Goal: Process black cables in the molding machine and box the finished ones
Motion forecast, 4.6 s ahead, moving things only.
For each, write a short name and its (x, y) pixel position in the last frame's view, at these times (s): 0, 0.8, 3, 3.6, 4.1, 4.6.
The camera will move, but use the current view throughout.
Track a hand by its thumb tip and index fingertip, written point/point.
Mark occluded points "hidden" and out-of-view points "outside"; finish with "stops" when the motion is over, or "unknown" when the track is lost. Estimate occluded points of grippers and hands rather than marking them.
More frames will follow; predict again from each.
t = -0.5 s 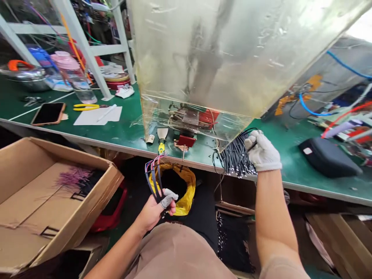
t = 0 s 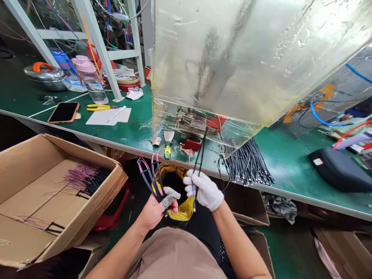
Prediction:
bunch of black cables with pink wires: (153, 180) (150, 183) hidden hidden (181, 149) (174, 170)
pair of black cables: (198, 165) (189, 160) hidden hidden hidden (192, 163)
right hand: (193, 177)/(190, 174) (188, 146)/(187, 146) unknown

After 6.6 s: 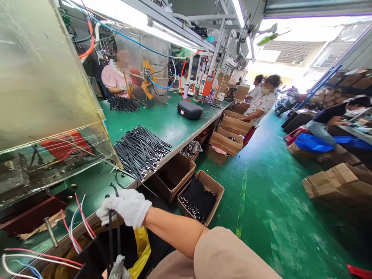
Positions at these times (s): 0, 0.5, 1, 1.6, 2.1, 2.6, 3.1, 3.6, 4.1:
bunch of black cables with pink wires: hidden hidden outside outside outside outside (108, 273) outside outside
pair of black cables: (115, 236) (124, 236) outside (80, 269) (87, 266) (100, 263) (118, 261) (113, 259) outside
right hand: (99, 205)/(103, 210) (116, 185)/(118, 191) (142, 152)/(141, 158) outside/(60, 274) outside (69, 251)/(73, 250) (116, 158)/(119, 159) (138, 142)/(140, 141) (127, 146)/(129, 148)

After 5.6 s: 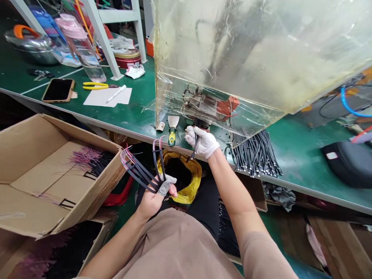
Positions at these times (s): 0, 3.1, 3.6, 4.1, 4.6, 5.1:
bunch of black cables with pink wires: (141, 173) (159, 135) (186, 133) (104, 153) (99, 156) (93, 158)
pair of black cables: (196, 145) (194, 144) (197, 136) (167, 149) (150, 149) (146, 152)
pair of black cables: hidden (283, 141) (271, 157) (304, 136) (200, 157) (200, 146)
left hand: (169, 185)/(171, 183) (181, 146)/(179, 144) (200, 148)/(193, 153) (169, 180)/(162, 188) (148, 179)/(147, 188) (144, 179)/(143, 192)
right hand: (194, 128)/(191, 126) (282, 132)/(292, 135) (275, 138)/(274, 138) (248, 161)/(238, 151) (196, 157)/(190, 154) (198, 131)/(195, 130)

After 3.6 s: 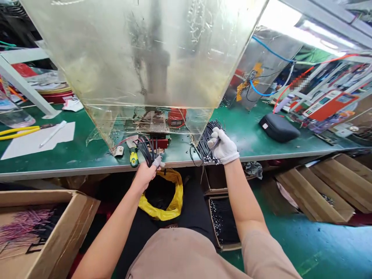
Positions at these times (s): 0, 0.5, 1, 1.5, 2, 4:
bunch of black cables with pink wires: (144, 150) (13, 212) (12, 218) (2, 224) (7, 226) (82, 215)
pair of black cables: (155, 149) (104, 176) (87, 183) (83, 188) (85, 190) (118, 193)
pair of black cables: (214, 145) (204, 127) (156, 168) (159, 158) (161, 155) (154, 156)
left hand: (162, 159)/(159, 166) (112, 205)/(115, 216) (89, 215)/(101, 224) (83, 217)/(97, 231) (84, 222)/(99, 232) (122, 220)/(130, 229)
right hand: (215, 129)/(215, 129) (192, 156)/(187, 150) (158, 169)/(155, 167) (158, 144)/(154, 144) (159, 141)/(155, 139) unknown

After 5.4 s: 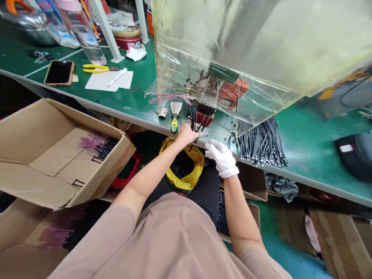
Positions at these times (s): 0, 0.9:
bunch of black cables with pink wires: (191, 115) (176, 150)
pair of black cables: (202, 126) (200, 135)
left hand: (206, 135)/(197, 132) (195, 163)/(190, 173)
right hand: (207, 145)/(209, 142) (195, 142)/(192, 140)

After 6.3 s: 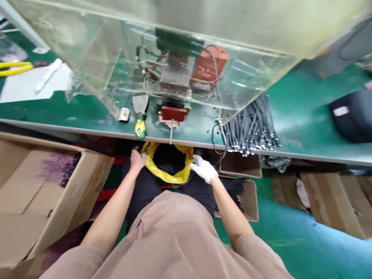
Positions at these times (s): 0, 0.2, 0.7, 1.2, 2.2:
pair of black cables: hidden hidden hidden (260, 127) (340, 155)
scraper with yellow-green handle: (140, 118) (140, 118) (140, 118) (140, 118) (162, 111)
left hand: (146, 154)/(140, 148) (146, 157)/(144, 151) (154, 164)/(153, 157) (140, 136)/(133, 130) (153, 129)/(157, 116)
right hand: (192, 166)/(194, 156) (219, 156)/(215, 148) (243, 123)/(246, 124) (288, 96)/(294, 102) (312, 151)/(324, 150)

